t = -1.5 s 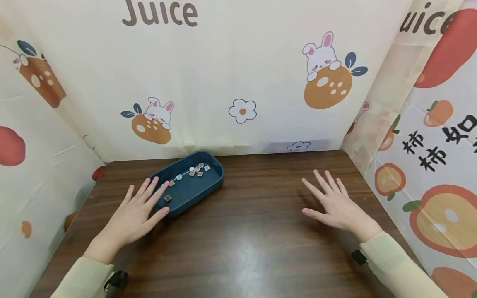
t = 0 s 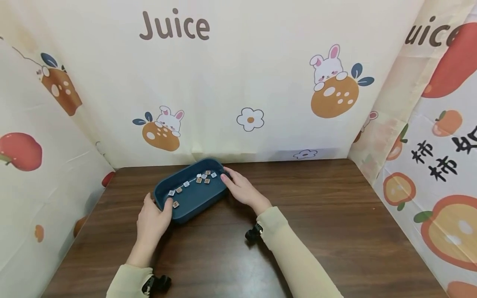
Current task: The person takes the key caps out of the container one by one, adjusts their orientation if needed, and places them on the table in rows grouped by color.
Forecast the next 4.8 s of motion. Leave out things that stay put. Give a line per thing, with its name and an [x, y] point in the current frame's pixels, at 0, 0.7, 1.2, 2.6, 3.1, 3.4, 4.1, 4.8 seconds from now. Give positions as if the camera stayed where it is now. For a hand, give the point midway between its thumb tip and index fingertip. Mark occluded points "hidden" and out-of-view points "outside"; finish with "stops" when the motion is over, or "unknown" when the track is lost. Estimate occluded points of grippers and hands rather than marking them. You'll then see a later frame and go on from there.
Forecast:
dark teal plastic tray: [192, 190] [197, 189] [218, 187] [247, 186] stops
white keycap: [171, 193] [171, 193] [171, 193] [171, 193] [171, 193] [171, 193] [171, 193] [228, 179]
left hand: [156, 197] [164, 196] [183, 191] [215, 185] stops
right hand: [223, 171] [227, 177] [249, 183] [283, 185] [282, 185] [283, 184] [245, 170] [227, 177]

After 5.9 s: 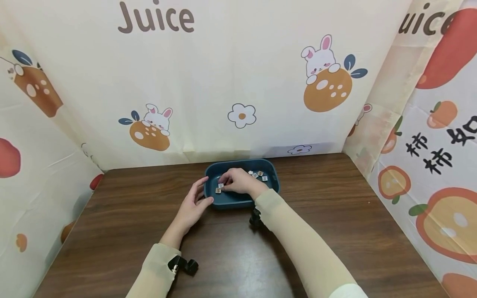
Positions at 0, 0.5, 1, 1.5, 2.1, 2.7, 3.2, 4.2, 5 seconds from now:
white keycap: [221, 185] [220, 185] [222, 179] [229, 175] [243, 182] [251, 191] [249, 194] [226, 217] [222, 220]
right hand: [220, 187] [219, 187] [220, 181] [227, 176] [241, 183] [250, 194] [248, 196] [225, 219] [221, 222]

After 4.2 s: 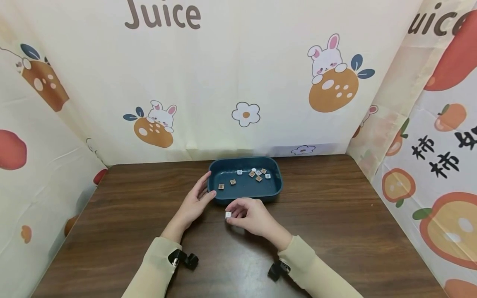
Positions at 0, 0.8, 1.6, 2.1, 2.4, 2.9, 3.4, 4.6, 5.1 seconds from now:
right hand: [226, 217] [222, 220] [220, 219] [220, 219] [220, 220] [221, 219] [224, 216] [241, 176] [237, 170]

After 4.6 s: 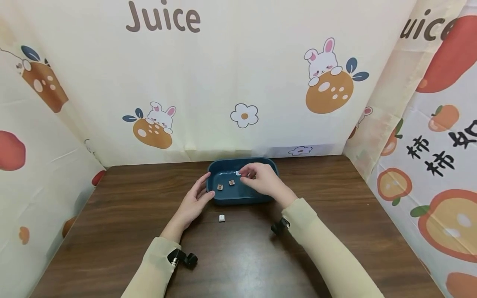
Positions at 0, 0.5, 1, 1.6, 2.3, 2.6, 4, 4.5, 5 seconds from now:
white keycap: [238, 173] [238, 173] [238, 173] [238, 175] [239, 176] [239, 176] [239, 168] [244, 177] [249, 186]
right hand: [240, 177] [236, 170] [235, 172] [236, 175] [236, 177] [236, 178] [237, 170] [243, 180] [248, 189]

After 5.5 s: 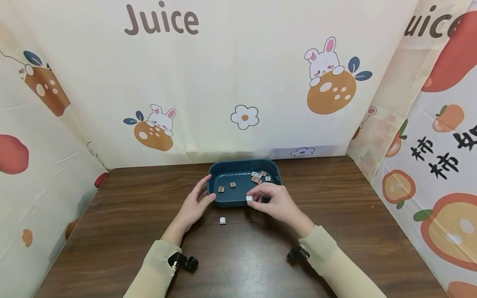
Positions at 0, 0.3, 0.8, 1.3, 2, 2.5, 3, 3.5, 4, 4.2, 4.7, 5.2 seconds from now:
white keycap: [249, 198] [247, 204] [238, 219] [234, 221] stops
right hand: [248, 201] [246, 207] [237, 223] [232, 224] [231, 223] [232, 223] [232, 223] [232, 223] [233, 223] [234, 221] [235, 221] [249, 199]

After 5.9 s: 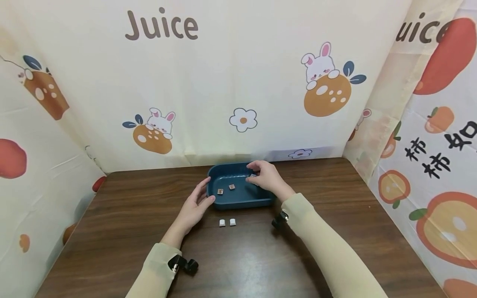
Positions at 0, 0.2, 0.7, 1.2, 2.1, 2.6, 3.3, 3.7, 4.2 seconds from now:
white keycap: [253, 175] [253, 175] [247, 179] [242, 183] [244, 185] [242, 183] [238, 180] [235, 182] [239, 189]
right hand: [246, 173] [246, 175] [245, 178] [240, 183] [241, 186] [239, 186] [236, 181] [233, 184] [238, 193]

